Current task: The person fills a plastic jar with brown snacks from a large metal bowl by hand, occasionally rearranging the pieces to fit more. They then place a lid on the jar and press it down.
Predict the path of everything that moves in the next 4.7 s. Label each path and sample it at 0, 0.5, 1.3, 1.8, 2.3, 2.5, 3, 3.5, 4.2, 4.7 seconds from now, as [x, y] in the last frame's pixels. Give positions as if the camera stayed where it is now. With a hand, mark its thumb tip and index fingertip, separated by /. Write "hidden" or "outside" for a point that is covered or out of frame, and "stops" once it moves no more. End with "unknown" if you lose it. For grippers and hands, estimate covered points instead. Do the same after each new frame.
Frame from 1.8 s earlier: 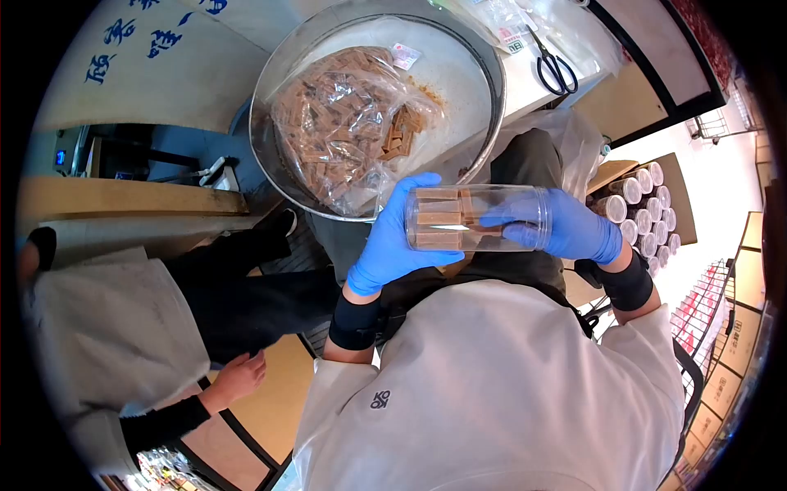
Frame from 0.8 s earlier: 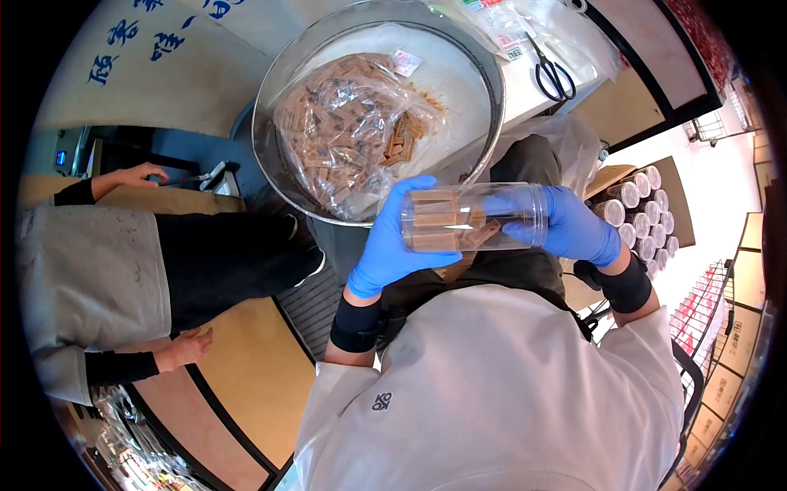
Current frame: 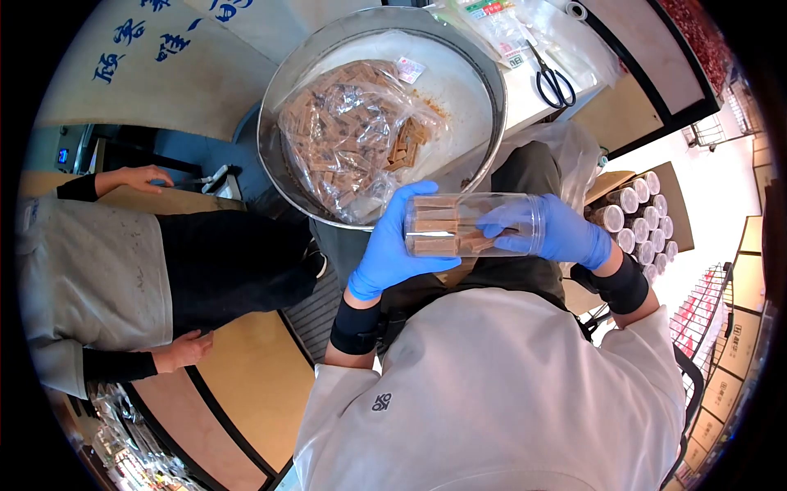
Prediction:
clear plastic jar: [475, 225] [463, 219] [452, 206] [382, 201] [377, 201] [379, 199] [403, 204] [429, 200] [438, 212] [440, 207]
left hand: [458, 264]/[433, 185] [448, 261]/[419, 184] [443, 245]/[397, 174] [386, 241]/[331, 194] [389, 239]/[334, 193] [387, 239]/[332, 192] [404, 242]/[356, 182] [426, 244]/[379, 179] [429, 253]/[390, 182] [431, 248]/[396, 181]
right hand: [500, 244]/[488, 228] [503, 239]/[491, 216] [537, 186]/[487, 211] [447, 159]/[438, 150] [410, 145]/[410, 139] [420, 135]/[419, 131] [465, 178]/[458, 166] [460, 183]/[450, 170] [479, 213]/[450, 210] [481, 194]/[452, 193]

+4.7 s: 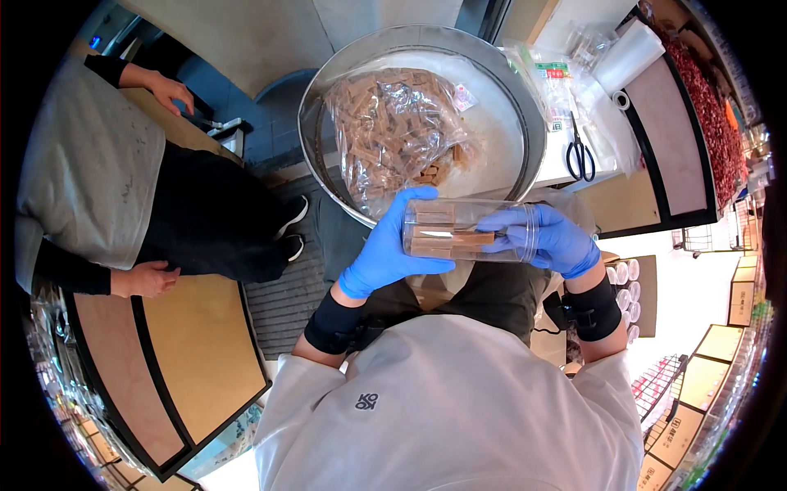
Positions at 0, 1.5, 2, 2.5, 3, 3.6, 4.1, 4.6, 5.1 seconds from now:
clear plastic jar: [470, 230] [470, 239] [473, 250] [434, 247] [395, 244] [414, 229] [430, 214] [422, 198] [417, 197]
left hand: [450, 264]/[435, 192] [447, 273]/[436, 191] [447, 275]/[441, 196] [425, 262]/[405, 184] [402, 233]/[395, 191] [401, 233]/[392, 185] [420, 247]/[393, 172] [419, 237]/[385, 169] [420, 231]/[370, 168]
right hand: [512, 230]/[484, 221] [518, 255]/[479, 236] [508, 279]/[472, 251] [560, 246]/[533, 226] [471, 201]/[461, 179] [426, 196]/[420, 181] [419, 178]/[418, 180] [423, 191]/[417, 181] [425, 179]/[429, 162]

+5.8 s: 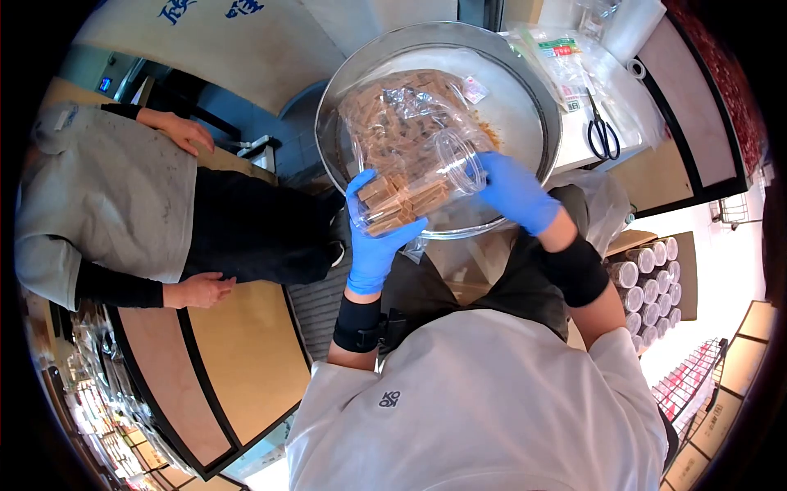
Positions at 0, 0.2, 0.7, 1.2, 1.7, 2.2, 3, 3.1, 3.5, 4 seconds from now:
clear plastic jar: [419, 185] [427, 191] [457, 206] [466, 207] [473, 211] [475, 213] [480, 218] stops
small bunch of brown snack sticks: hidden [521, 156] [476, 217] hidden hidden hidden hidden hidden hidden hidden
left hand: [424, 220]/[372, 170] [428, 225]/[379, 171] [450, 240]/[415, 171] [460, 242]/[426, 172] [462, 240]/[432, 173] [465, 244]/[436, 176] [465, 252]/[440, 178] [463, 250]/[440, 178] [463, 248]/[441, 180] [467, 248]/[447, 178]
right hand: [474, 177]/[470, 166] [527, 170]/[522, 156] [502, 217]/[491, 203] [500, 217]/[476, 203] [511, 221]/[487, 204] [522, 229]/[490, 202] [524, 234]/[497, 214] [525, 242]/[496, 223] [527, 243]/[493, 218] [526, 243]/[498, 226]

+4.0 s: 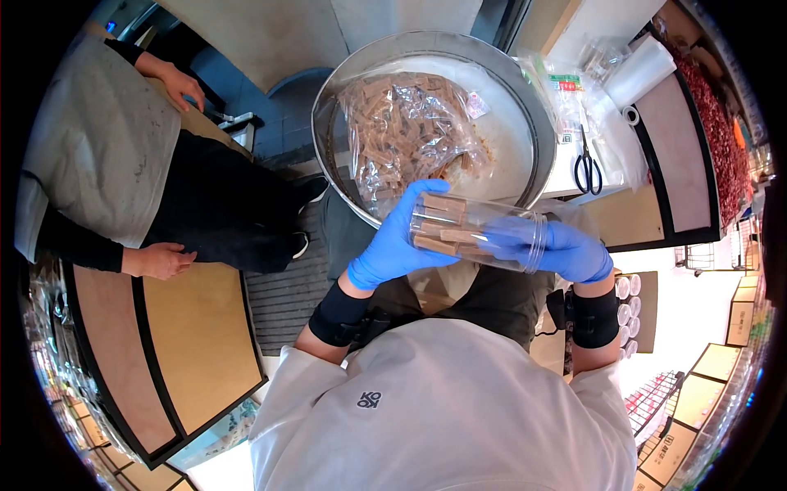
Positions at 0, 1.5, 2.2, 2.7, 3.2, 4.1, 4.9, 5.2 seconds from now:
clear plastic jar: [477, 232] [393, 207] [422, 215] [429, 202] [433, 203] [428, 190] [435, 187] [442, 184]
left hand: [455, 256]/[447, 184] [375, 233]/[370, 172] [416, 246]/[390, 173] [419, 237]/[391, 165] [424, 239]/[397, 164] [423, 233]/[391, 160] [433, 222]/[400, 158] [433, 218]/[402, 156]
right hand: [517, 259]/[491, 239] [448, 186]/[440, 162] [424, 184]/[429, 162] [420, 180]/[416, 171] [425, 182]/[421, 172] [516, 179]/[500, 158] [506, 160]/[495, 158] [514, 145]/[495, 144]

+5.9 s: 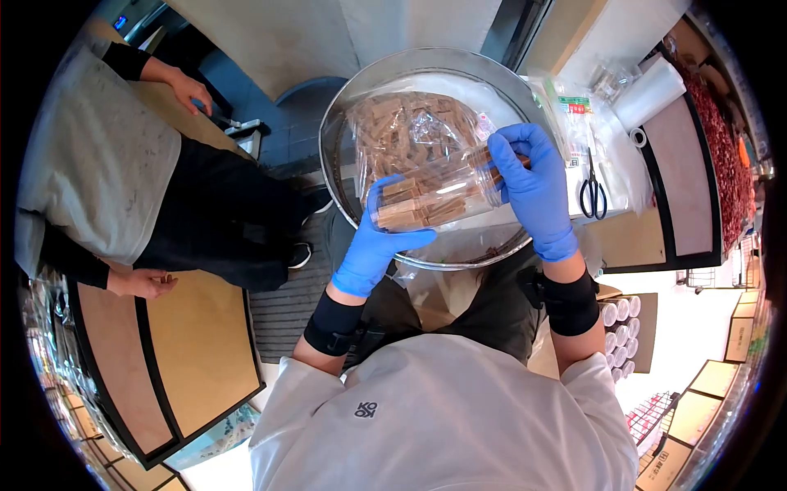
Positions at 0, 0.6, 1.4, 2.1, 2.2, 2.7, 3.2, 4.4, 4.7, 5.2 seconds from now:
clear plastic jar: [438, 191] [428, 186] [447, 207] [449, 206] [447, 211] [453, 225] [458, 234] [453, 220] [455, 226] [455, 230]
handful of brown snack sticks: [507, 167] [525, 154] [516, 184] [520, 203] [515, 211] hidden hidden hidden hidden hidden
left hand: [433, 234]/[404, 177] [420, 234]/[402, 174] [438, 245]/[410, 174] [384, 193]/[403, 161] [377, 185]/[404, 163] [397, 190]/[414, 176] [409, 193]/[423, 180] [402, 192]/[413, 177] [405, 197]/[414, 178] [406, 199]/[414, 179]
right hand: [492, 134]/[494, 138] [523, 125]/[524, 119] [489, 187]/[505, 182] [494, 203]/[498, 194] [485, 214]/[486, 207] [477, 236]/[468, 231] [487, 258]/[463, 248] [482, 232]/[474, 214] [482, 235]/[470, 220] [489, 242]/[469, 226]

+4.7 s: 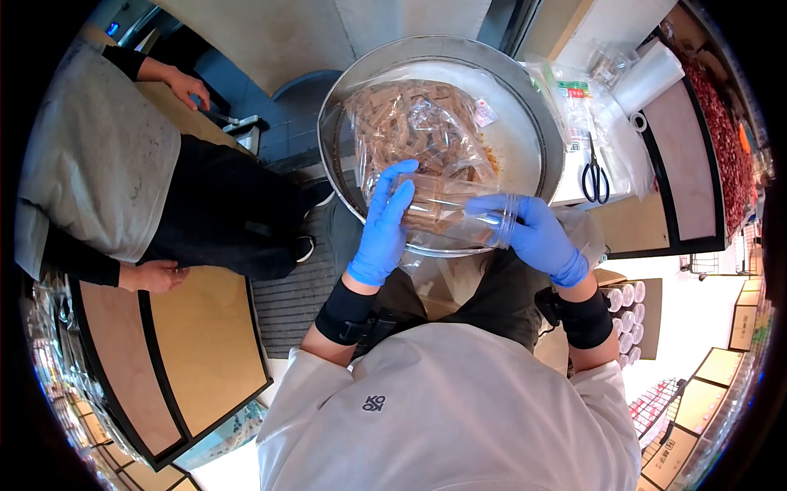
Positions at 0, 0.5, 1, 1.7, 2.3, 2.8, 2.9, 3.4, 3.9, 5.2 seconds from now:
clear plastic jar: [457, 211] [457, 215] [456, 212] [456, 215] [457, 222] [458, 225] [460, 227] [463, 232] [456, 216] [468, 219]
left hand: [405, 183]/[414, 164] [407, 185]/[414, 165] [407, 183]/[413, 162] [411, 191]/[414, 165] [415, 196]/[417, 168] [420, 195]/[422, 168] [420, 196]/[424, 170] [424, 189]/[432, 170] [411, 174]/[425, 166] [424, 179]/[432, 169]
right hand: [484, 219]/[472, 205] [492, 226]/[472, 210] [490, 222]/[468, 209] [484, 224]/[465, 205] [497, 230]/[471, 223] [497, 237]/[469, 227] [495, 246]/[464, 231] [475, 266]/[450, 228] [497, 225]/[485, 211] [486, 223]/[473, 208]

